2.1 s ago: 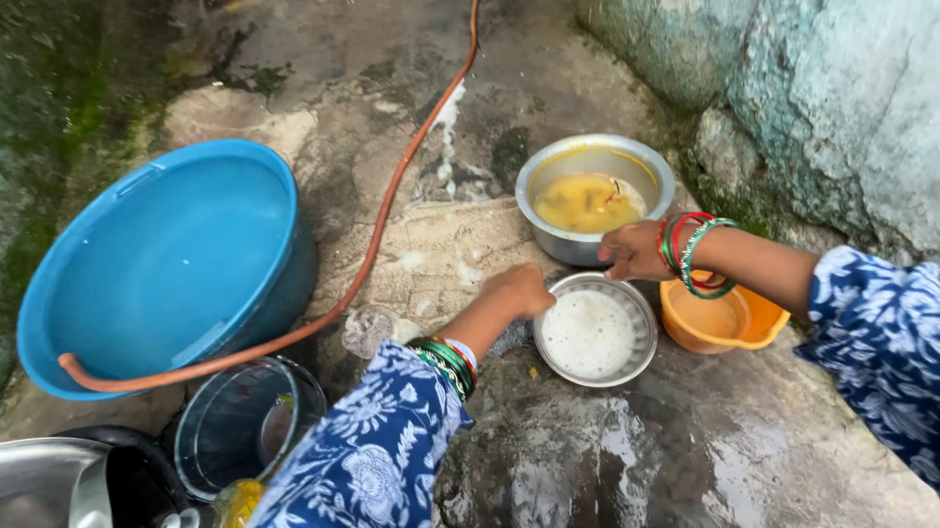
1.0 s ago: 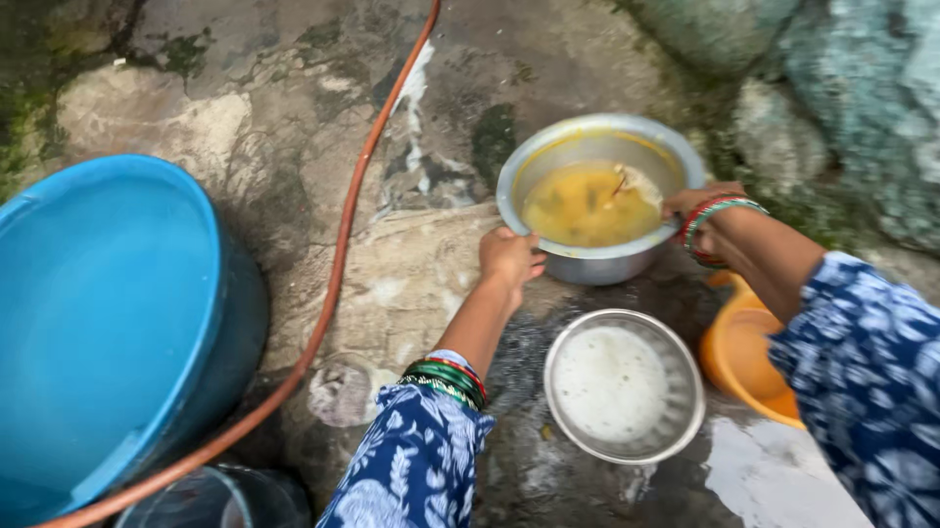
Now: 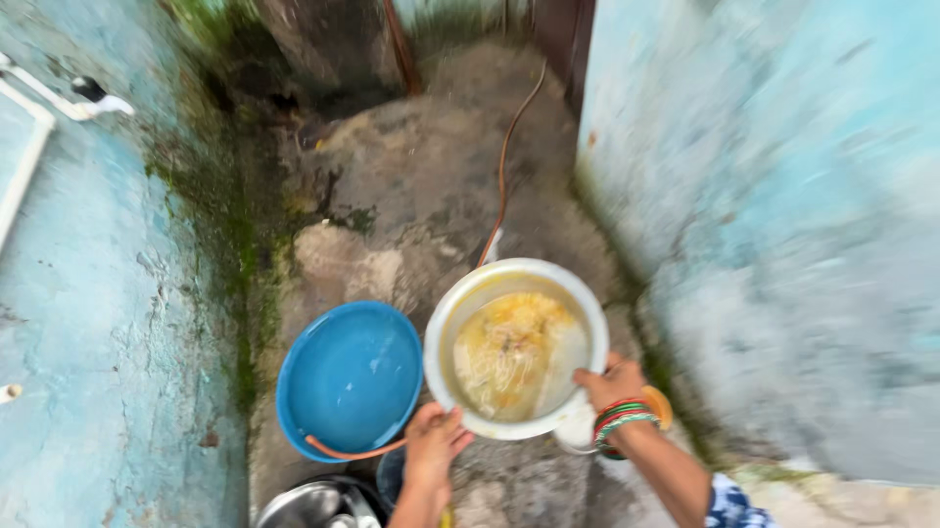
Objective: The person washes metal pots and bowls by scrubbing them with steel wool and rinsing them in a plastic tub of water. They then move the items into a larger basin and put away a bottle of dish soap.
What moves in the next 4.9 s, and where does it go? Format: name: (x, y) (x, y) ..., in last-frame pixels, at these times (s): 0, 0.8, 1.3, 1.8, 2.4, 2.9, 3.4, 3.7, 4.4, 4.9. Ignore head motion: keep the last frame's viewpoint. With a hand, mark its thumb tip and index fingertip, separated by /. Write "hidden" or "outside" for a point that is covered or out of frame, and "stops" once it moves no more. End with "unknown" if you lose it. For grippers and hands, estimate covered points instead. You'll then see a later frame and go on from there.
aluminium cooking pot: (515, 349) outside outside outside hidden hidden hidden hidden hidden hidden
left hand: (459, 413)/(457, 416) outside outside outside outside outside unknown
right hand: (579, 380)/(581, 372) (722, 520)/(729, 512) outside outside outside unknown

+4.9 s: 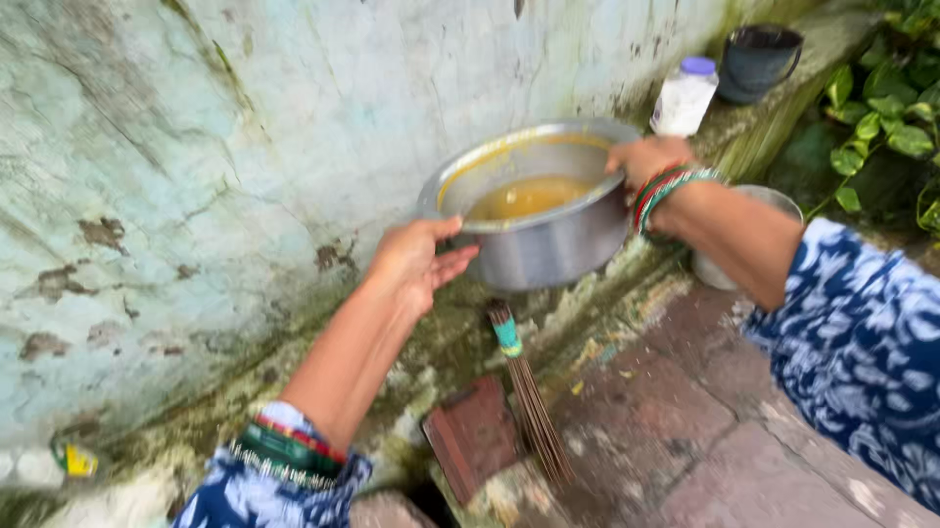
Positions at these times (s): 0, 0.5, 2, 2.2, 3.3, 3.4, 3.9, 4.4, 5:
aluminium cooking pot: (536, 202) (548, 188) (646, 152) (648, 146) (658, 116) (642, 121) (611, 112) (616, 112) (594, 141)
left hand: (459, 218)/(457, 224) (477, 222)/(475, 226) (606, 180)/(598, 186) (622, 180)/(616, 188) (675, 165)/(666, 171) (665, 170)/(655, 182) (641, 163)/(638, 176) (631, 175)/(630, 190) (595, 211)/(591, 215)
right hand: (617, 168)/(624, 174) (625, 152)/(633, 155) (702, 117)/(714, 115) (703, 120)/(708, 120) (663, 85)/(676, 82) (643, 100)/(655, 94) (628, 118)/(624, 116) (633, 121)/(636, 120) (621, 114)/(626, 110)

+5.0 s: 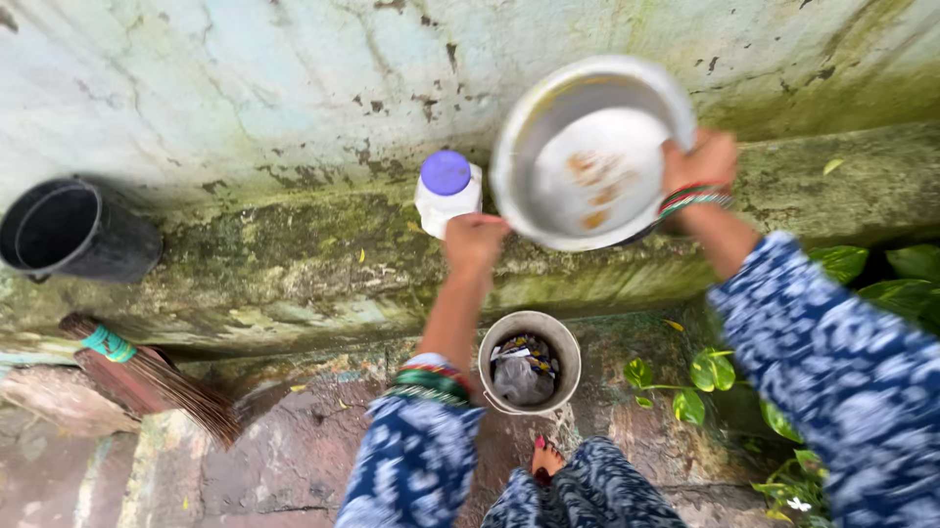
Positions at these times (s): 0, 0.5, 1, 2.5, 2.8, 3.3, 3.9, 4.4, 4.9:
aluminium cooking pot: (593, 153) (473, 191) (279, 246) outside outside outside outside outside outside
left hand: (506, 228)/(502, 227) (358, 244)/(375, 262) (234, 331)/(239, 327) outside outside outside outside outside outside
right hand: (668, 146)/(683, 145) (532, 206)/(541, 208) (377, 229)/(386, 235) (93, 71)/(100, 72) (3, 49)/(16, 56) outside outside outside outside

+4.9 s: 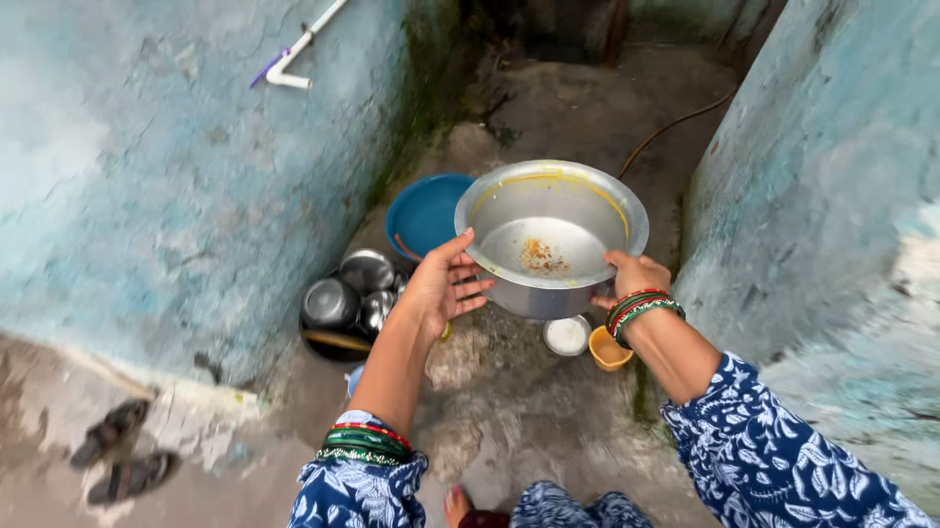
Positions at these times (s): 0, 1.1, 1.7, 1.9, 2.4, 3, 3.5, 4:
aluminium cooking pot: (551, 238) (541, 209) (532, 267) (525, 274) stops
small steel bowl: (567, 334) (567, 334) (567, 334) (567, 334) (567, 334) (569, 341) (557, 306) (533, 260)
steel wool scrubber: hidden hidden (543, 310) (543, 310) (541, 310) (566, 330) (544, 297) (519, 251)
left hand: (469, 231)/(476, 259) (513, 232)/(510, 249) (516, 278)/(515, 283) (521, 307)/(519, 311) (537, 317)/(532, 313) (537, 327)/(535, 322) (530, 288)/(526, 295) (513, 246)/(518, 248)
right hand: (609, 253)/(617, 256) (575, 255)/(575, 258) (564, 293)/(563, 294) (560, 306)/(567, 305) (563, 336)/(566, 339) (535, 360)/(549, 345) (552, 331)/(546, 324) (517, 260)/(519, 251)

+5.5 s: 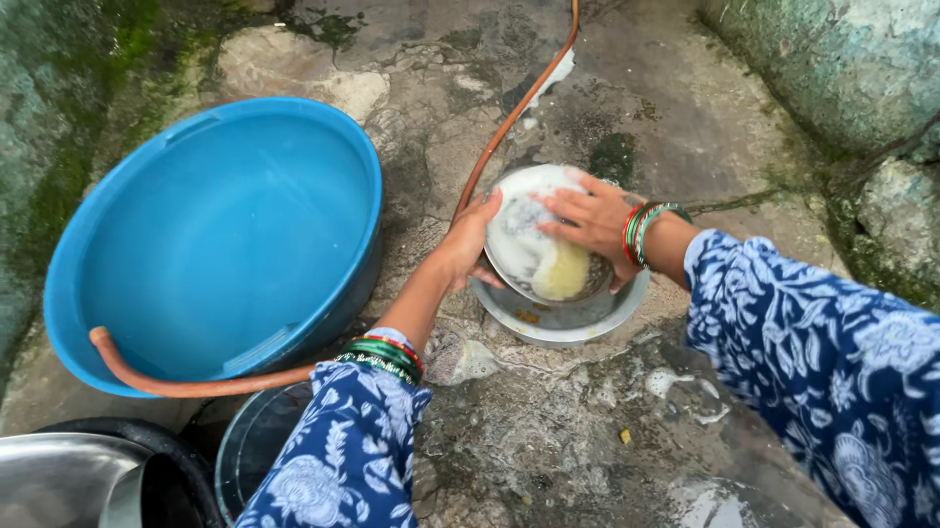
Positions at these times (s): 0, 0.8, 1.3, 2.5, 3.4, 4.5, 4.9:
aluminium cooking pot: (566, 305) (566, 305) (566, 305) (566, 305) (566, 305) (557, 268) (584, 289)
small steel bowl: (546, 235) (549, 246) (541, 233) (559, 187) (348, 204) (252, 184) (252, 184)
steel wool scrubber: (532, 220) (598, 152) (532, 164) (546, 175) (568, 247) (513, 306) (593, 275)
left hand: (495, 185)/(498, 193) (521, 185)/(510, 231) (471, 143)/(509, 159) (473, 141)/(526, 158) (297, 173)/(318, 198) (494, 251)/(488, 221) (534, 261)/(534, 223)
right hand: (620, 286)/(538, 224) (589, 180)/(589, 152) (553, 172)/(559, 147) (533, 220)/(521, 180) (549, 262)/(585, 235) (489, 336)/(510, 293) (596, 292)/(585, 264)

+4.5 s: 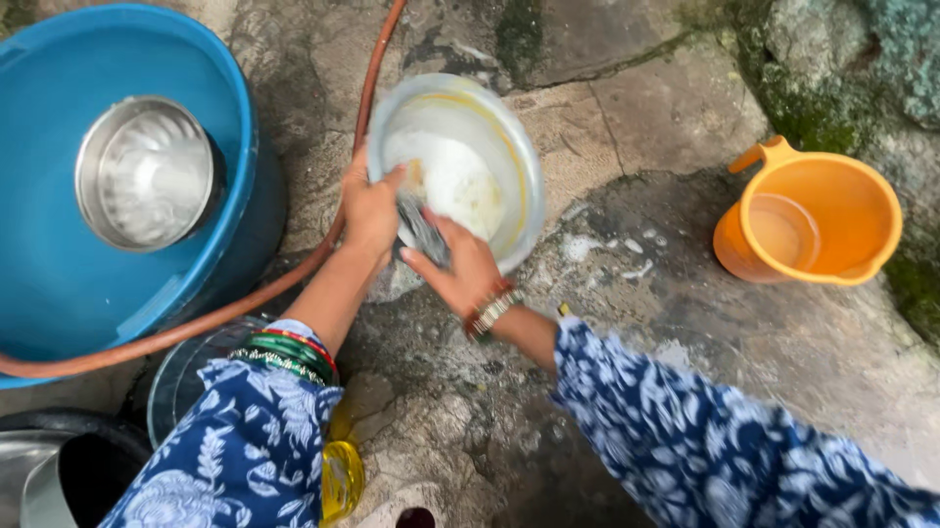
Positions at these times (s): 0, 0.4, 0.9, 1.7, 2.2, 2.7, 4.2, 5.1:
aluminium cooking pot: (457, 176) (485, 190) (481, 169) (457, 190) (467, 172) (477, 186) (436, 175) (440, 187)
steel wool scrubber: (420, 229) (516, 175) (502, 203) (478, 253) (478, 257) (479, 261) (432, 223) (463, 148)
left hand: (400, 170)/(386, 136) (445, 173)/(437, 129) (434, 155)/(434, 131) (439, 148)/(437, 116) (436, 153)/(437, 124) (447, 169)/(436, 130) (423, 135)/(428, 115) (429, 143)/(431, 128)
right hand: (413, 263)/(427, 214) (524, 191)/(508, 164) (429, 242)/(438, 224) (482, 274)/(479, 236) (424, 263)/(427, 259) (493, 263)/(496, 253) (441, 234)/(442, 214) (448, 172)/(453, 141)

